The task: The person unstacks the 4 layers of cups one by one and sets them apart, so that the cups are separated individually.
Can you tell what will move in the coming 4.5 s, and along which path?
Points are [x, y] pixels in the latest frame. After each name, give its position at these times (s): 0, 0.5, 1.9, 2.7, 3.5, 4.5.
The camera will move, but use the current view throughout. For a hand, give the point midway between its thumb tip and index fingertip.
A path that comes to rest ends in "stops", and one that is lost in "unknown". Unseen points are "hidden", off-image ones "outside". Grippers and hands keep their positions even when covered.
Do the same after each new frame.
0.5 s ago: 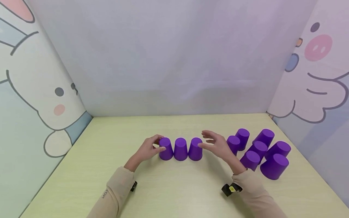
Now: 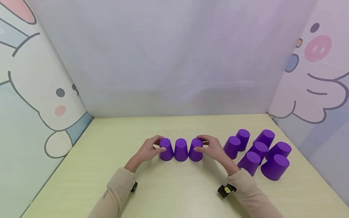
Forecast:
purple plastic cup: [196, 150] [206, 134] [220, 133] stops
purple plastic cup: [181, 150] [181, 150] [181, 150] [181, 150] [203, 149] [212, 151]
purple plastic cup: [166, 150] [166, 150] [166, 150] [166, 150] [166, 149] [181, 141]
right hand: [197, 144] [209, 127] [213, 126] [181, 146] [204, 144] [216, 148]

